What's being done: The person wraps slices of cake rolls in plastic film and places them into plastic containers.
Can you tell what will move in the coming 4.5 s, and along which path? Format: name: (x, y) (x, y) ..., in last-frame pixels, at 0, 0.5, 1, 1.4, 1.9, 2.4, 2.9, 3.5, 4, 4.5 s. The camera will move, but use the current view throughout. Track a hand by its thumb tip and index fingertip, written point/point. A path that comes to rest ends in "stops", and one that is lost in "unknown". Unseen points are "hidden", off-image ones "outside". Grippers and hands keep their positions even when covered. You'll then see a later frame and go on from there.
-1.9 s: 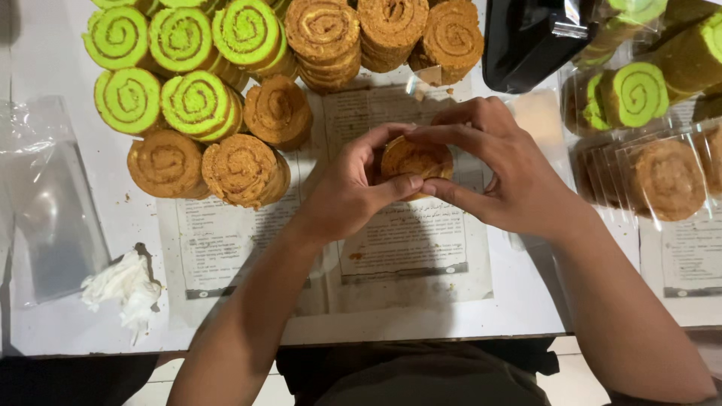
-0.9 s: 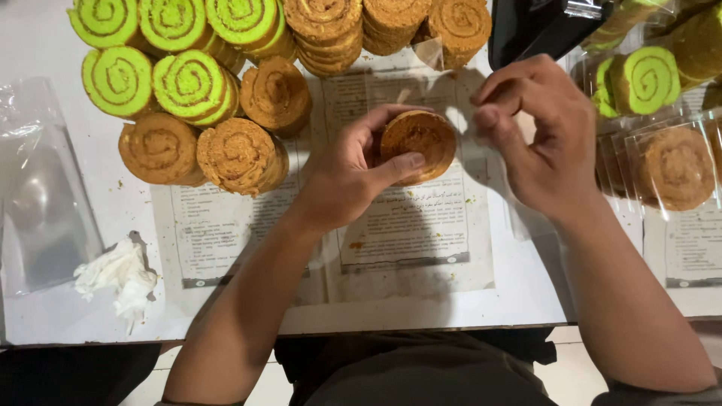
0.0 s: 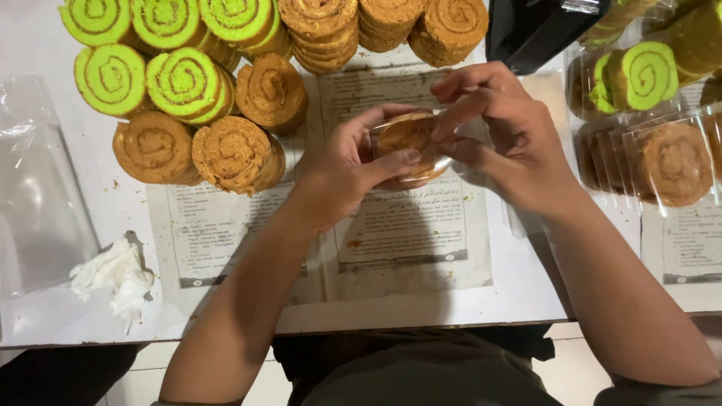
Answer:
brown cake roll slice in clear film: (411, 149) (410, 146) (416, 136) (420, 124) (416, 119) (426, 118) (434, 142) (424, 136) (420, 130) (415, 128)
left hand: (416, 161)/(420, 117) (419, 159)/(425, 114) (427, 152)/(430, 104) (436, 172)/(433, 98) (422, 152)/(421, 86) (437, 162)/(433, 93) (434, 155)/(427, 122) (423, 145)/(413, 127) (422, 145)/(407, 129) (422, 146)/(402, 124)
right hand: (446, 143)/(442, 135) (442, 141)/(439, 139) (431, 140)/(444, 124) (432, 138)/(468, 85) (435, 129)/(451, 107) (442, 126)/(470, 83) (442, 127)/(479, 79) (474, 133)/(494, 114) (454, 132)/(486, 122) (446, 133)/(477, 122)

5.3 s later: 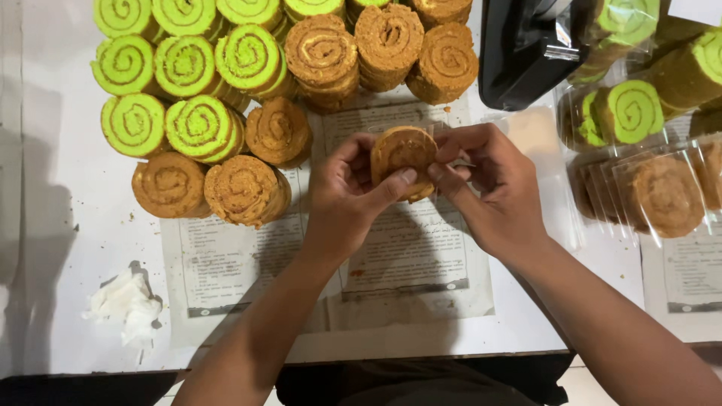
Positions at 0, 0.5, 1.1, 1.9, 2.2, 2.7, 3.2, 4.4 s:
brown cake roll slice in clear film: (404, 162) (403, 163) (404, 164) (405, 163) (404, 162) (402, 165) (396, 171) (418, 184)
left hand: (409, 175)/(392, 157) (409, 174)/(392, 160) (412, 179)/(392, 162) (403, 171)/(388, 164) (405, 171)/(393, 162) (405, 173)/(389, 163) (402, 173)/(395, 149) (424, 190)/(407, 175)
right hand: (436, 167)/(448, 161) (435, 165)/(433, 163) (427, 175)/(436, 164) (429, 171)/(443, 163) (427, 171)/(436, 164) (425, 177)/(458, 146) (504, 206)/(494, 175) (570, 10)/(596, 77)

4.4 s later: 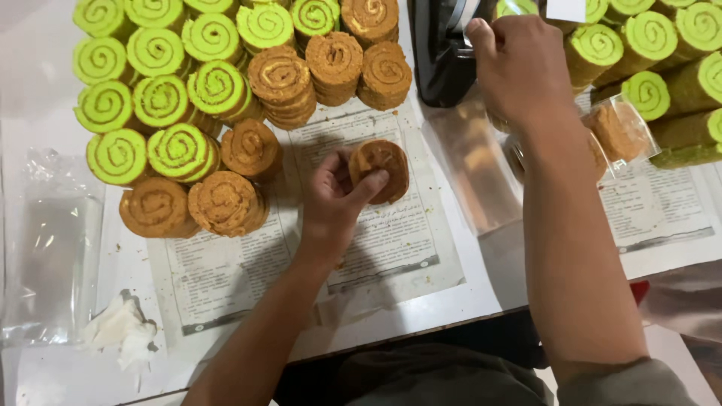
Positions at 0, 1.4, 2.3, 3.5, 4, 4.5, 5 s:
brown cake roll slice in clear film: (379, 171) (376, 168) (361, 162) (373, 172) stops
left hand: (385, 175)/(369, 166) (380, 171)/(369, 153) (368, 169)/(359, 153) (365, 161)/(361, 160) (363, 159)/(359, 162) (370, 162)/(361, 161) (378, 170)/(362, 152)
right hand: (474, 20)/(504, 68) (441, 97)/(444, 106) (375, 171)/(401, 107) (405, 150)/(403, 144) (389, 156)/(388, 152) (388, 158)/(388, 155) (390, 164)/(390, 156)

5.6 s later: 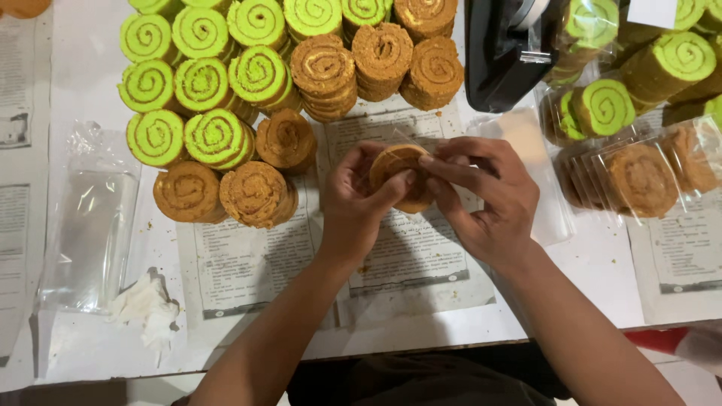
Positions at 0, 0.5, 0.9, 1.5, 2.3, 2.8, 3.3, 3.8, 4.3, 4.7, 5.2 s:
left hand: (413, 177)/(399, 158) (413, 169)/(402, 151) (413, 174)/(404, 156) (408, 173)/(400, 161) (422, 173)/(410, 157) (413, 176)/(402, 167) (412, 173)/(402, 174) stops
right hand: (433, 173)/(430, 158) (431, 165)/(434, 154) (435, 174)/(434, 165) (445, 208)/(436, 197) (435, 167)/(470, 112) (423, 185)/(460, 122) (434, 183)/(457, 128) (428, 173)/(431, 166) (427, 176)/(434, 169) (433, 178)/(434, 168) (443, 181)/(433, 162)

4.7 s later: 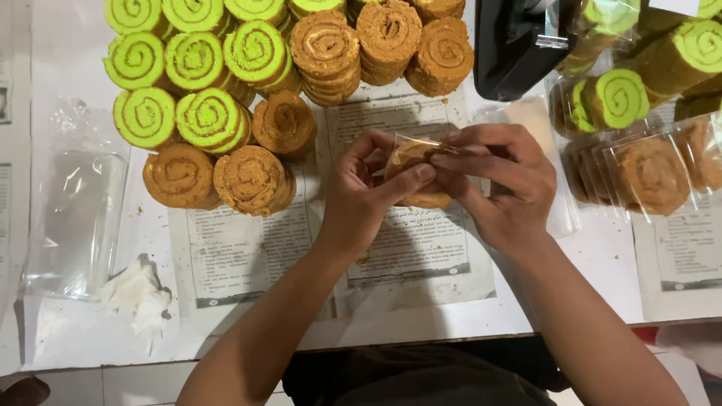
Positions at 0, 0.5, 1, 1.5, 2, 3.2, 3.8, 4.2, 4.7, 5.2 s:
brown cake roll slice in clear film: (420, 173) (413, 175) (419, 177) (432, 195) (422, 158) outside (657, 268) (602, 241) (609, 246) (622, 243)
left hand: (427, 173)/(404, 162) (420, 176)/(407, 165) (429, 179)/(408, 165) (442, 208)/(437, 185) (426, 176)/(398, 116) (588, 268)/(586, 240) (593, 265)/(606, 241) (585, 289)/(605, 255) (524, 278)/(531, 248) (451, 231)/(441, 217)
right hand: (441, 167)/(443, 157) (452, 170)/(443, 150) (481, 154)/(463, 130) (461, 184)/(468, 173) (449, 160)/(454, 156) outside (715, 262)/outside (644, 246)/(656, 243) (599, 269)/(635, 256) (534, 232)/(518, 202)

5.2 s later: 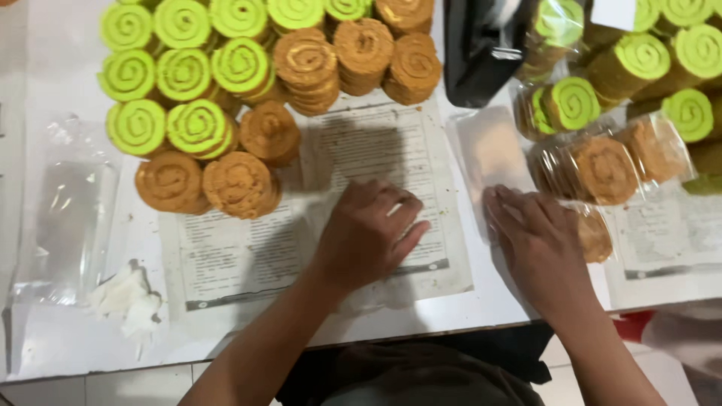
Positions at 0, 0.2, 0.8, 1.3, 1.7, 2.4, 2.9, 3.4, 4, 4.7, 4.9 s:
brown cake roll slice: (267, 131) (267, 131) (267, 131) (265, 134) (267, 135) (424, 108) (377, 169) (380, 166) (374, 158) stops
clear plastic film sheet: (493, 164) (491, 171) (294, 262) (281, 265) (278, 255) (384, 178) (367, 128) (360, 133) (357, 127) stops
left hand: (425, 221)/(415, 209) (435, 228)/(420, 220) (301, 258)/(336, 238) (284, 274)/(320, 262) (276, 257)/(316, 239) (365, 139)/(405, 161) (340, 118)/(395, 137) (378, 163)/(390, 145) (369, 155)/(384, 139) (370, 160)/(391, 141) (368, 157)/(388, 146)
right hand: (504, 223)/(487, 195) (495, 219)/(486, 202) (339, 232)/(328, 205) (263, 174)/(234, 109) (260, 170)/(231, 112) (421, 145)/(424, 56) (381, 191)/(365, 131) (378, 190)/(365, 133) (395, 243)/(380, 133) (389, 202)/(384, 134) (394, 233)/(373, 154)

